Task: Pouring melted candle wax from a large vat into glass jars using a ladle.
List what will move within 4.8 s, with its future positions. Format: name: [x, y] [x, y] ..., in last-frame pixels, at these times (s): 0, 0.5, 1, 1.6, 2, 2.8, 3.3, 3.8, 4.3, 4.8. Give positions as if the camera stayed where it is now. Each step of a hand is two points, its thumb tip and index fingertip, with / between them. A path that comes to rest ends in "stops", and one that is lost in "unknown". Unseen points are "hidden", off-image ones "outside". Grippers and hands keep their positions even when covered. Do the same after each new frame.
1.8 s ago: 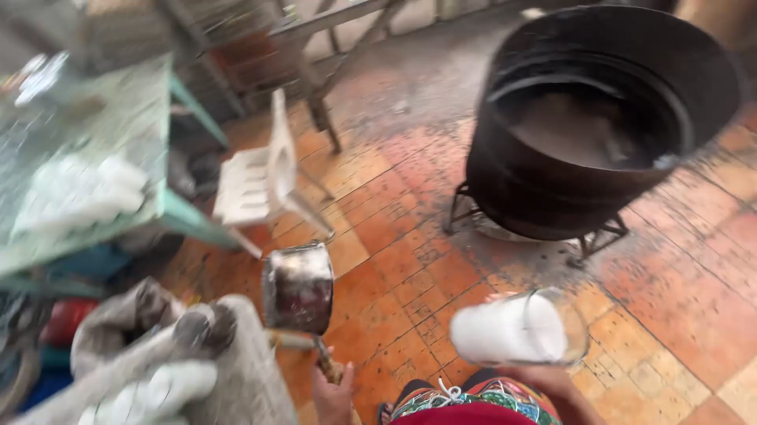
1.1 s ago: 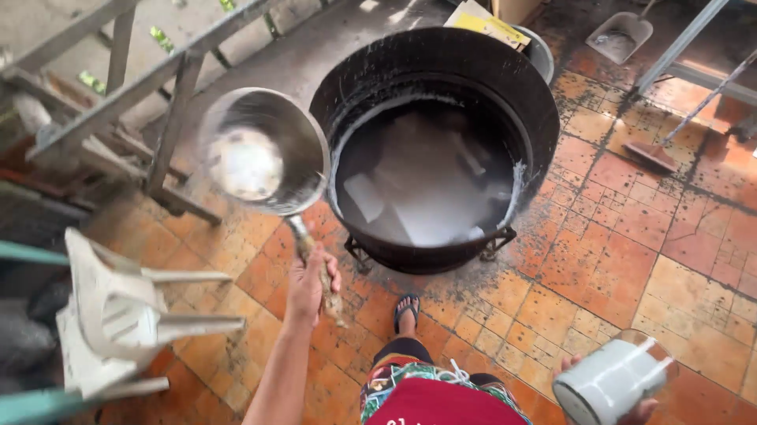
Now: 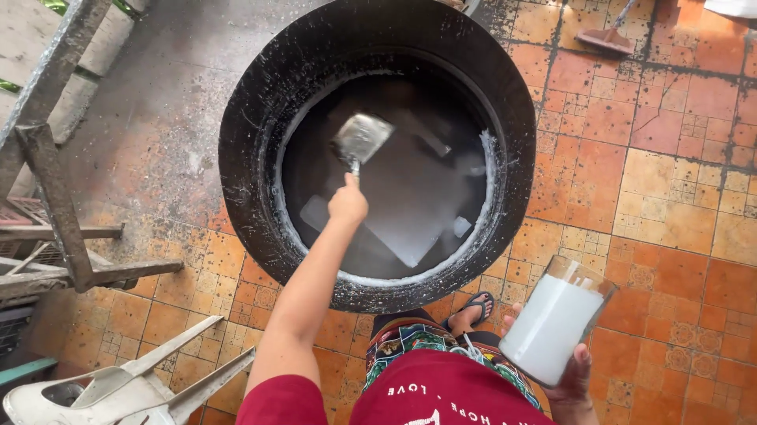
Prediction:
metal ladle with wooden handle: [362, 139] [368, 201] [360, 249] [374, 218] [416, 179] [402, 184] [334, 191] [316, 189] [333, 195] [343, 192]
glass jar with white candle: [556, 322] [551, 309] [531, 309] [527, 318] [533, 324] [550, 286] [474, 215] [436, 205] [428, 214] [425, 217]
left hand: [354, 196]/[345, 175] [338, 246]/[334, 232] [324, 277]/[334, 264] [336, 267]/[348, 239] [404, 223]/[397, 205] [394, 232]/[385, 221] [353, 314]/[329, 281] [368, 360]/[323, 306] [385, 371]/[335, 316] [388, 370]/[341, 312]
right hand: [585, 347]/[536, 297] [573, 341]/[533, 287] [551, 334]/[521, 280] [541, 345]/[514, 290] [546, 409]/[519, 348] [538, 316]/[538, 273] [450, 250]/[470, 202] [423, 243]/[442, 179] [414, 253]/[431, 187] [410, 257]/[423, 187]

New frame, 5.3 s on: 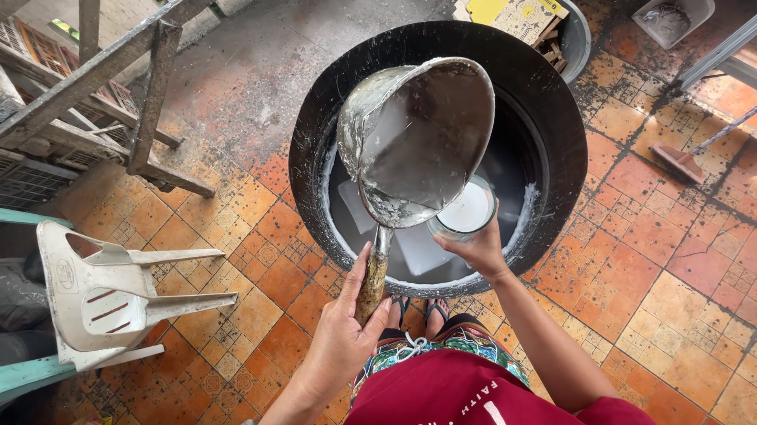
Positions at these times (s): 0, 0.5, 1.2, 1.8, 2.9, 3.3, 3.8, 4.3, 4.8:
metal ladle with wooden handle: [416, 144] [415, 140] [415, 139] [419, 139] [401, 176] [415, 203] [415, 199] [407, 199] [398, 197]
glass jar with white candle: [464, 209] [463, 207] [463, 206] [468, 205] [480, 249] [487, 252] [489, 247] [501, 243] [504, 238]
left hand: [387, 304]/[368, 243] [387, 302]/[366, 241] [386, 301]/[366, 241] [387, 302]/[368, 240] [386, 240]/[381, 226] [397, 270]/[392, 242] [387, 272]/[388, 241] [383, 273]/[381, 243] [381, 276]/[376, 244]
right hand: [438, 239]/[475, 191] [438, 237]/[475, 187] [438, 237]/[472, 188] [440, 236]/[465, 191] [455, 275]/[491, 228] [459, 281]/[486, 241] [464, 278]/[487, 234] [476, 274]/[500, 228] [484, 272]/[506, 219]

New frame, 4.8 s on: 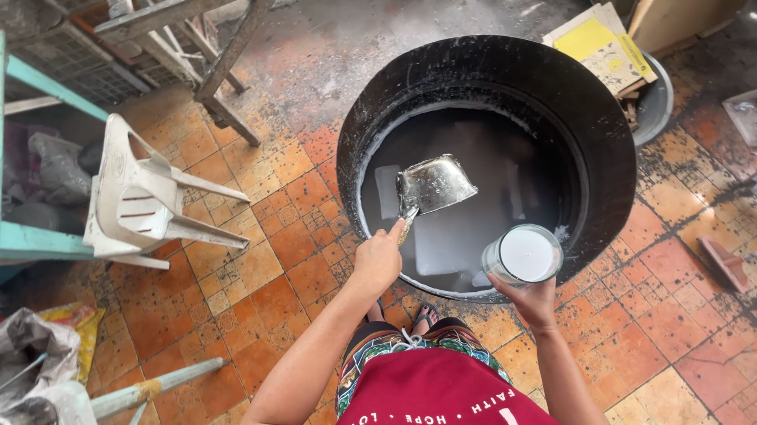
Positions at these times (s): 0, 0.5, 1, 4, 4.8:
metal ladle with wooden handle: [435, 185] [371, 171] [117, 382] outside outside
glass jar with white candle: [523, 256] [472, 247] [279, 334] outside outside
left hand: [394, 253]/[399, 222] [342, 257]/[351, 238] outside outside outside
right hand: [493, 281]/[530, 239] [442, 283]/[468, 238] [260, 387]/[269, 329] outside outside

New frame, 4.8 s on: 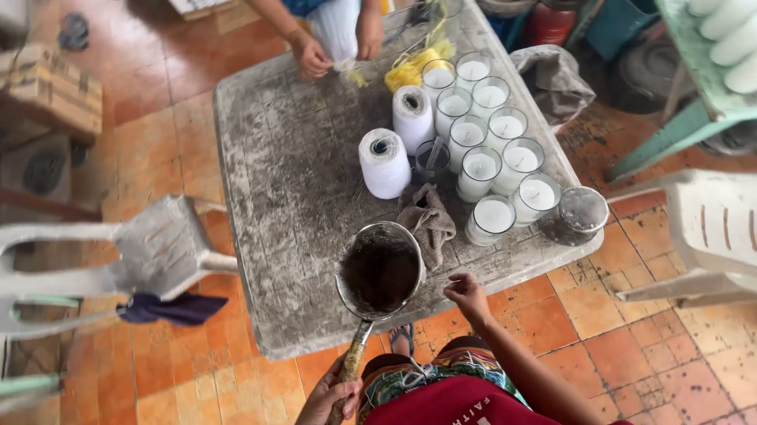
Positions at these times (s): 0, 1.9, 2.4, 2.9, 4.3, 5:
metal ladle with wooden handle: [380, 272] hidden hidden outside outside outside
glass jar with white candle: [533, 198] [567, 271] outside outside outside outside
right hand: [445, 293]/[448, 281] [564, 277]/[605, 233] outside outside outside outside

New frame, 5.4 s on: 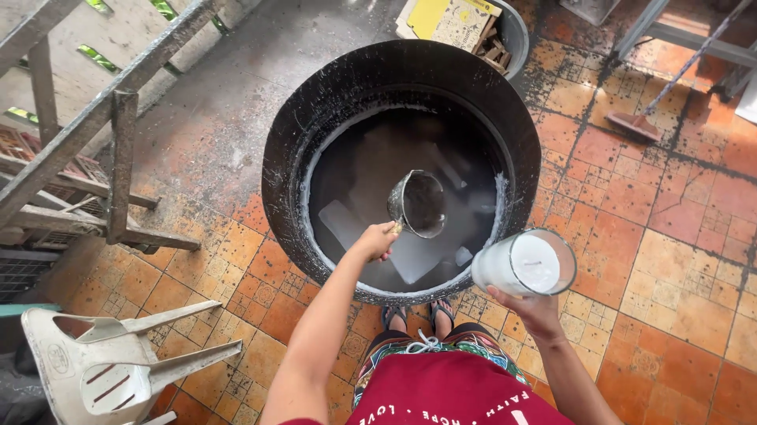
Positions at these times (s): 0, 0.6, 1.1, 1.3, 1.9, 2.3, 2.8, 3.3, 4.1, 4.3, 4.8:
metal ladle with wooden handle: [416, 204] [368, 160] [347, 155] [347, 156] [352, 158] [354, 155] [355, 154] [359, 156] [370, 149] [369, 148] [357, 188]
glass jar with white candle: [524, 264] [464, 221] [427, 214] [421, 213] [418, 212] [419, 210] [419, 209] [423, 209] [436, 211] [441, 214] [454, 232]
left hand: [395, 236]/[394, 226] [313, 271]/[313, 239] [297, 312]/[289, 261] [298, 319]/[289, 264] [304, 322]/[293, 267] [304, 320]/[294, 265] [305, 318]/[294, 265] [307, 321]/[296, 265] [309, 319]/[300, 265] [308, 309]/[302, 256] [341, 279]/[329, 254]
right hand: [494, 295]/[519, 251] [442, 248]/[474, 203] [409, 243]/[436, 193] [404, 242]/[430, 192] [400, 242]/[424, 190] [401, 240]/[426, 188] [403, 239]/[425, 187] [405, 238]/[428, 188] [416, 237]/[442, 187] [421, 241]/[444, 193] [435, 262]/[457, 214]

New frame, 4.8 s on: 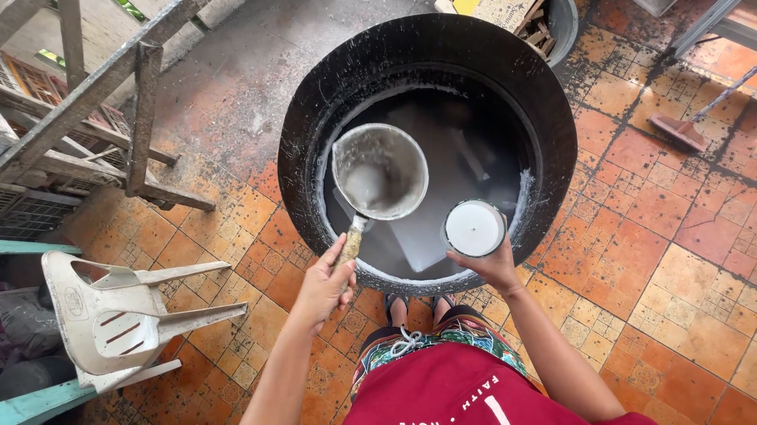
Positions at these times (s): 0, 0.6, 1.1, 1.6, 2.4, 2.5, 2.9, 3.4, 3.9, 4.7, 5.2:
metal ladle with wooden handle: [380, 172] [395, 211] [394, 212] [397, 212] [372, 203] [361, 196] [270, 231] outside outside outside outside
glass jar with white candle: [475, 229] [476, 231] [476, 225] [474, 221] [468, 221] [467, 221] [409, 259] outside outside outside outside
left hand: [353, 265]/[344, 237] [370, 280]/[362, 259] [369, 283]/[363, 259] [367, 287]/[366, 257] [361, 297]/[350, 265] [358, 294]/[342, 264] [293, 365]/[289, 331] outside outside outside outside
right hand: [452, 258]/[481, 210] [451, 257]/[474, 217] [452, 250]/[481, 204] [453, 251]/[484, 200] [454, 251]/[474, 202] [450, 252]/[465, 203] [398, 301]/[403, 243] outside outside outside outside

